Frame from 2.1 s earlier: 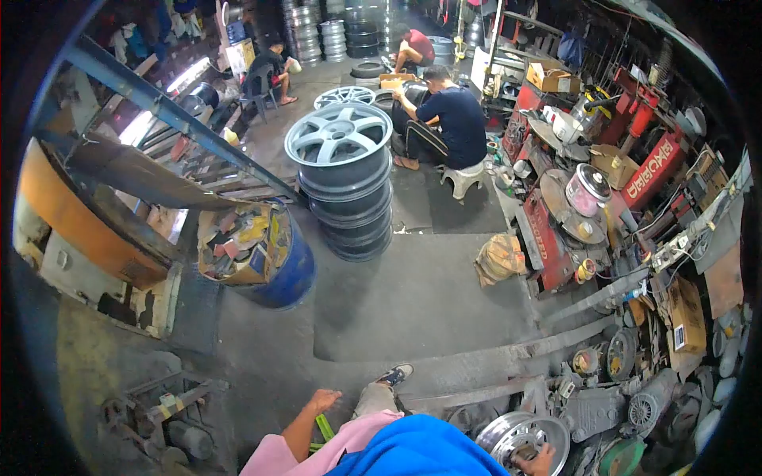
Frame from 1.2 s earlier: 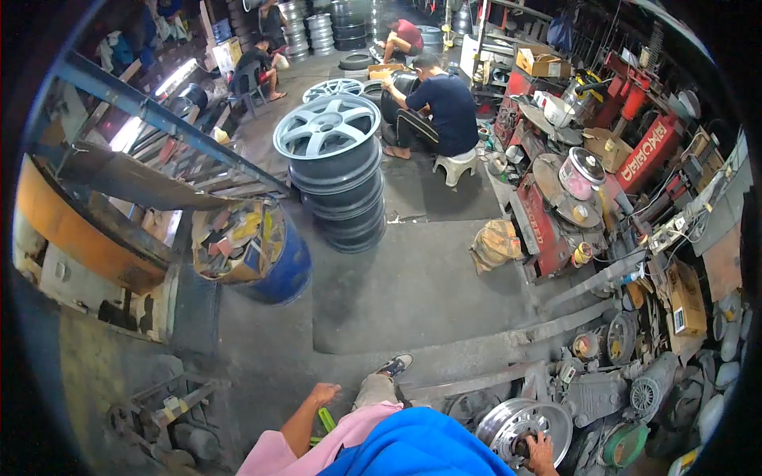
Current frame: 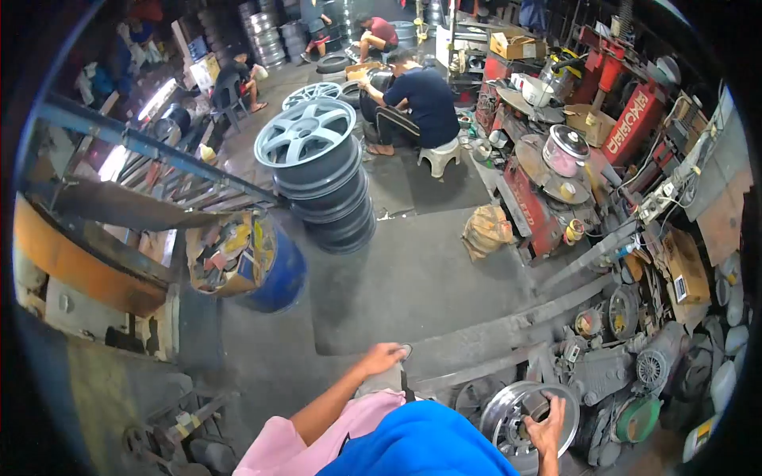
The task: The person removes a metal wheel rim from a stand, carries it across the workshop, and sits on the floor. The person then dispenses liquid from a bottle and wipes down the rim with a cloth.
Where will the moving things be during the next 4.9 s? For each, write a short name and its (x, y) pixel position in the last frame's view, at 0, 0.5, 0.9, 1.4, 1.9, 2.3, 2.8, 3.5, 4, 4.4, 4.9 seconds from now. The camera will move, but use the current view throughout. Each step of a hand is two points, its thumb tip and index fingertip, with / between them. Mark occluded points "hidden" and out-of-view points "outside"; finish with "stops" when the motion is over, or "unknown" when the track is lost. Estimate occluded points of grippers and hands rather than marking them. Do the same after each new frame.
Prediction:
silver metal spindle nut: (537, 406) (460, 360) (444, 317) (471, 350) (506, 351) (527, 354) stops
rusty brown spacer ring: (529, 428) (529, 428) (529, 428) (529, 428) (529, 428) (529, 428) (529, 428) (533, 429) (547, 345) (505, 366) (516, 361)
left hand: (405, 353)/(402, 353) (415, 310)/(411, 311) (342, 270)/(338, 275) (410, 247)/(403, 252) (445, 304)/(435, 308) (432, 285)/(422, 290) (458, 276)/(448, 280) (459, 270)/(451, 275) (463, 267)/(456, 272) (424, 266)/(415, 271) (486, 297)/(478, 297)
right hand: (525, 420)/(547, 397) (448, 363)/(465, 345) (434, 321)/(453, 307) (461, 347)/(482, 344) (502, 348)/(513, 353) (525, 346)/(534, 357) (569, 337)/(579, 344) (521, 427)/(538, 435) (540, 336)/(543, 351) (501, 351)/(502, 367) (482, 361)/(483, 368)

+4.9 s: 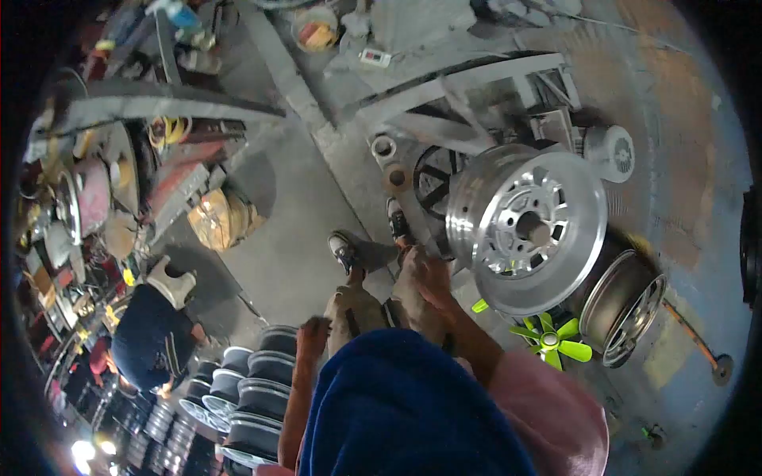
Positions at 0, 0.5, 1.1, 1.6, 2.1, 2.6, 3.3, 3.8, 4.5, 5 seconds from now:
polished silver wheel rim: (527, 228) (531, 231) (551, 246) (326, 334) (237, 434) (290, 458) (447, 475) (461, 470) outside outside
left hand: (325, 320)/(327, 322) (509, 214)/(489, 204) (507, 214)/(468, 200) (287, 325)/(293, 315) (260, 445)/(263, 429) (312, 474)/(306, 466) outside outside/(472, 474) (496, 436)/(498, 430) outside
right hand: (411, 272)/(420, 263) (559, 247)/(554, 246) (598, 256)/(589, 247) (394, 365)/(403, 340) (215, 451)/(218, 444) (259, 458)/(261, 447) (440, 475)/(441, 461) (460, 470)/(459, 459) outside outside

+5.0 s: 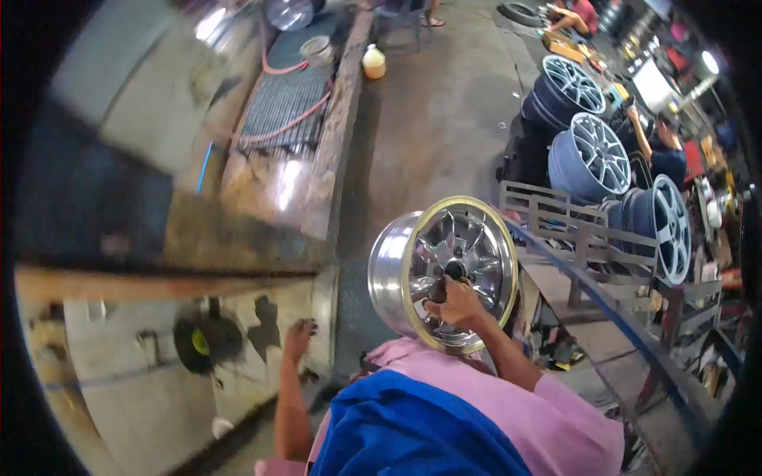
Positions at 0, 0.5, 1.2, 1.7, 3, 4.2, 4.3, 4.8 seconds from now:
polished silver wheel rim: (444, 275) (470, 180) (501, 74) (545, 42) (591, 32) (584, 30) stops
left hand: (309, 322)/(312, 321) (335, 215)/(337, 222) (396, 54)/(396, 59) (424, 53)/(424, 55) (514, 3)/(509, 6) (595, 6)/(594, 7) (604, 11)/(603, 12) (612, 19)/(611, 21)
right hand: (426, 305)/(444, 286) (444, 193)/(464, 193) (481, 65)/(496, 82) (528, 32)/(540, 46) (587, 28)/(589, 34) stops

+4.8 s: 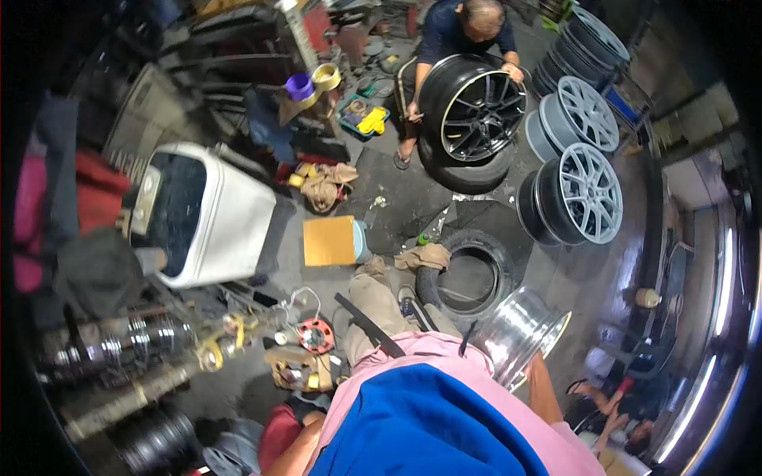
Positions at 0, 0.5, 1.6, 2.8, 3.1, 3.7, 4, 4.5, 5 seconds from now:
polished silver wheel rim: (522, 338) (466, 377) (424, 326) (472, 293) (460, 303) (421, 310) stops
dirty grey-beige cloth: (374, 267) (374, 267) (374, 267) (374, 267) (374, 267) (374, 267) (374, 267) (380, 264) (396, 249)
green bottle with black cap: (423, 239) (423, 239) (423, 239) (429, 243) (428, 244) (446, 232) stops
left hand: (329, 425)/(325, 419) (282, 300)/(280, 293) (412, 200)/(405, 190) (428, 236)/(441, 245) (426, 241)/(435, 250) (446, 228)/(455, 233) (449, 226)/(456, 230) (443, 228)/(455, 236) (443, 249)/(448, 252)
right hand: (526, 336)/(516, 336) (465, 371)/(466, 368) (425, 319)/(414, 332) (461, 282)/(464, 293) (448, 290)/(451, 302) (418, 299)/(419, 309) (421, 309)/(419, 317) (393, 257)/(395, 263) (405, 245)/(401, 244)

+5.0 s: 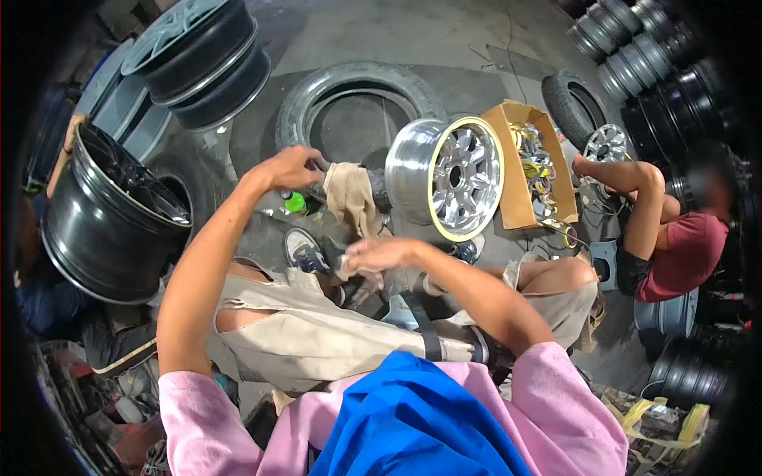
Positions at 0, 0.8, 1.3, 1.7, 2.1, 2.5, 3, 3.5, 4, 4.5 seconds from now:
dirty grey-beige cloth: (363, 274) (418, 203) (379, 186) (398, 196) (420, 196) (433, 187) (418, 192) (427, 213) (393, 190) (385, 196)
left hand: (319, 178)/(323, 167) (351, 54)/(343, 78) (385, 134)/(387, 129) (396, 180)/(390, 181) (422, 207)/(402, 180) (384, 146)/(396, 151) (356, 137)/(343, 110) (423, 212)/(419, 188) (400, 141)/(409, 147) (348, 121)/(353, 133)
right hand: (348, 263)/(350, 272) (454, 200)/(452, 200) (382, 221)/(374, 204) (432, 179)/(411, 174) (447, 170)/(430, 166) (479, 161)/(463, 156) (478, 166)/(477, 151) (428, 206)/(432, 194) (418, 208)/(407, 199) (424, 233)/(416, 232)

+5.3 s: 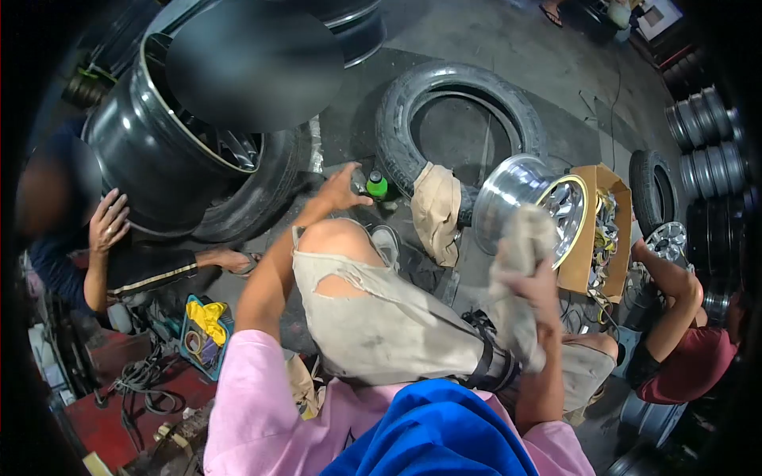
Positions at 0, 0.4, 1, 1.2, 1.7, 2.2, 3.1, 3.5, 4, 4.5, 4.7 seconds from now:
dirty grey-beige cloth: (522, 283) (437, 244) (417, 240) (420, 242) (420, 245) (440, 245) (529, 278) (531, 246) (566, 198) (512, 310) (510, 269)
green bottle with black cap: (376, 186) (383, 184) (369, 215) (371, 215) (372, 212) (363, 181) (370, 187) stops
left hand: (367, 203)/(358, 163) (390, 195)/(376, 174) (348, 235)/(352, 211) (347, 237)/(352, 211) (341, 232)/(351, 208) (371, 198)/(357, 189) (302, 215)/(296, 201) (529, 129)/(528, 110) (613, 174)/(607, 159) (603, 183)/(594, 169) (614, 191)/(605, 178)
right hand: (494, 271)/(515, 230) (418, 233)/(416, 214) (402, 217)/(395, 218) (406, 216)/(399, 216) (406, 219)/(401, 222) (426, 217)/(415, 219) (523, 277)/(513, 262) (532, 251)/(525, 232) (567, 200)/(566, 182) (525, 292)/(510, 288) (537, 244)/(514, 235)

